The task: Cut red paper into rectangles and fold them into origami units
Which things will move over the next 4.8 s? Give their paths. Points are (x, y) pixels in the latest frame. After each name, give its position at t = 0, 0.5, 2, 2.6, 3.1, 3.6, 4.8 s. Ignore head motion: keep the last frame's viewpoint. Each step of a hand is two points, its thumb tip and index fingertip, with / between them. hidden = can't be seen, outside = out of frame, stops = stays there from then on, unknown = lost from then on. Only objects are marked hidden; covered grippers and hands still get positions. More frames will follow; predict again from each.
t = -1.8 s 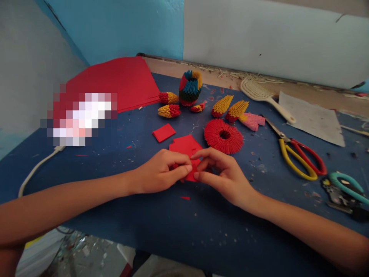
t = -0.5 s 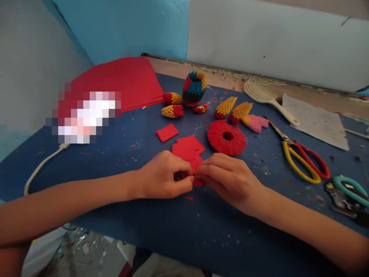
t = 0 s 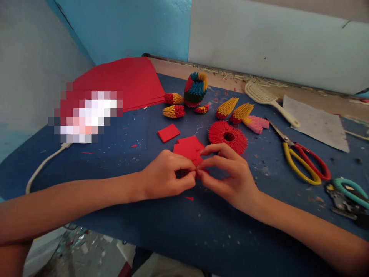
small red folded paper piece: (196, 171) (194, 163) (199, 162) (197, 168) (195, 166) (192, 159) (198, 164)
left hand: (193, 173)/(189, 182) (191, 163)/(197, 169) (195, 164)/(196, 166) (196, 168)/(194, 170) (193, 166)/(192, 172) (190, 156)/(193, 163) (198, 164)/(193, 171)
right hand: (200, 169)/(199, 170) (202, 176)/(193, 175) (202, 161)/(200, 160) (199, 166)/(195, 168) (198, 167)/(196, 169) (201, 168)/(194, 162) (200, 168)/(197, 165)

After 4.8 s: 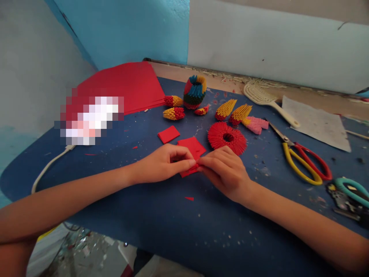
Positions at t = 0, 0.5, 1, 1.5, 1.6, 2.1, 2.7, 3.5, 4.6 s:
small red folded paper piece: (197, 165) (197, 165) (197, 171) (197, 176) (196, 177) (196, 172) (195, 167) (196, 174) (202, 151)
left hand: (196, 164)/(192, 171) (194, 168)/(195, 167) (196, 176)/(196, 176) (194, 179)/(195, 181) (194, 177)/(195, 179) (193, 175)/(194, 173) (192, 172)/(190, 172) (193, 175)/(191, 177) (185, 159)/(185, 157)
right hand: (199, 168)/(196, 165) (200, 170)/(197, 169) (200, 173)/(198, 173) (200, 177)/(199, 179) (199, 177)/(198, 178) (198, 176)/(195, 173) (196, 172)/(194, 170) (197, 175)/(196, 175) (207, 153)/(204, 145)

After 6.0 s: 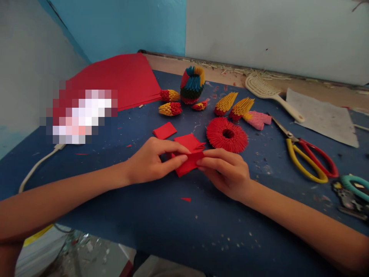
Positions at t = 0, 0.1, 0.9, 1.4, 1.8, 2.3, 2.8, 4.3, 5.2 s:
small red folded paper piece: (190, 158) (188, 162) (195, 160) (196, 167) (193, 169) (189, 165) (187, 168) (191, 168) (192, 169)
left hand: (186, 160)/(190, 155) (189, 171)/(191, 158) (191, 168)/(190, 171) (191, 171)/(185, 181) (191, 170)/(182, 179) (190, 155)/(189, 160) (191, 157)/(189, 161) (187, 174)/(189, 172) (189, 168)/(191, 172)
right hand: (201, 168)/(195, 165) (200, 170)/(196, 166) (195, 164)/(194, 163) (200, 162)/(201, 175) (195, 168)/(199, 176) (190, 177)/(192, 182) (195, 174)/(189, 170) (194, 172)/(192, 172) (193, 175)/(194, 167)

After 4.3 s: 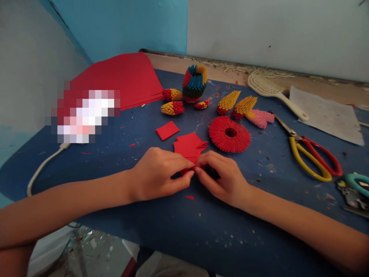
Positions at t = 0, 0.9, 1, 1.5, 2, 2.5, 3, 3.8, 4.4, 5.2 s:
left hand: (191, 172)/(192, 171) (193, 167)/(195, 170) (194, 164)/(197, 166) (196, 164)/(198, 167) (190, 167)/(186, 169) (193, 168)/(187, 171) (186, 164)/(191, 168) (191, 163)/(193, 168) (191, 167)/(193, 172) (196, 161)/(193, 169)
right hand: (197, 171)/(196, 171) (196, 174)/(198, 166) (197, 174)/(200, 158) (205, 167)/(203, 170) (195, 174)/(199, 170) (202, 162)/(197, 159) (201, 166)/(197, 164) (201, 170)/(192, 169) (199, 166)/(200, 156) (207, 163)/(200, 160)

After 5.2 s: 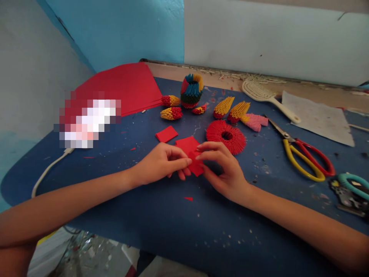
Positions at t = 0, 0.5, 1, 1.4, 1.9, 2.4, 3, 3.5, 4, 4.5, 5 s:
small red folded paper piece: (195, 163) (193, 160) (194, 160) (194, 161) (193, 162) (196, 167) (194, 165) (195, 170) (195, 170) (192, 178) (192, 172)
left hand: (193, 163)/(191, 171) (192, 164)/(190, 171) (191, 165)/(186, 172) (192, 165)/(187, 173) (193, 170)/(188, 175) (194, 165)/(191, 167) (192, 167)/(190, 173) (191, 170)/(190, 175) (192, 174)/(191, 176) (187, 177)/(182, 184) (189, 173)/(186, 180)
right hand: (204, 165)/(197, 162) (199, 164)/(198, 163) (198, 163)/(202, 159) (198, 162)/(205, 158) (196, 165)/(196, 168) (199, 169)/(196, 162) (195, 173)/(191, 162) (198, 169)/(195, 170) (197, 170)/(195, 171) (193, 177)/(190, 178) (195, 172)/(194, 170)

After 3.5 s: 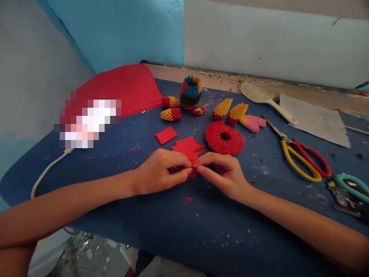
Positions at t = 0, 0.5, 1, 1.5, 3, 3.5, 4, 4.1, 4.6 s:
small red folded paper piece: (194, 170) (194, 170) (191, 178) (192, 172) (194, 159) (193, 165) (198, 166) (195, 173) (195, 174)
left hand: (190, 170)/(189, 176) (192, 174)/(190, 177) (186, 177)/(182, 184) (188, 173)/(186, 180) (186, 160)/(186, 166) (190, 167)/(191, 170) (193, 166)/(195, 169) (193, 166)/(194, 173) (191, 172)/(192, 175)
right hand: (197, 170)/(194, 170) (196, 170)/(194, 171) (192, 177)/(190, 178) (194, 172)/(193, 171) (195, 166)/(198, 157) (195, 167)/(194, 167) (203, 166)/(202, 171) (200, 170)/(200, 175) (194, 171)/(194, 174)

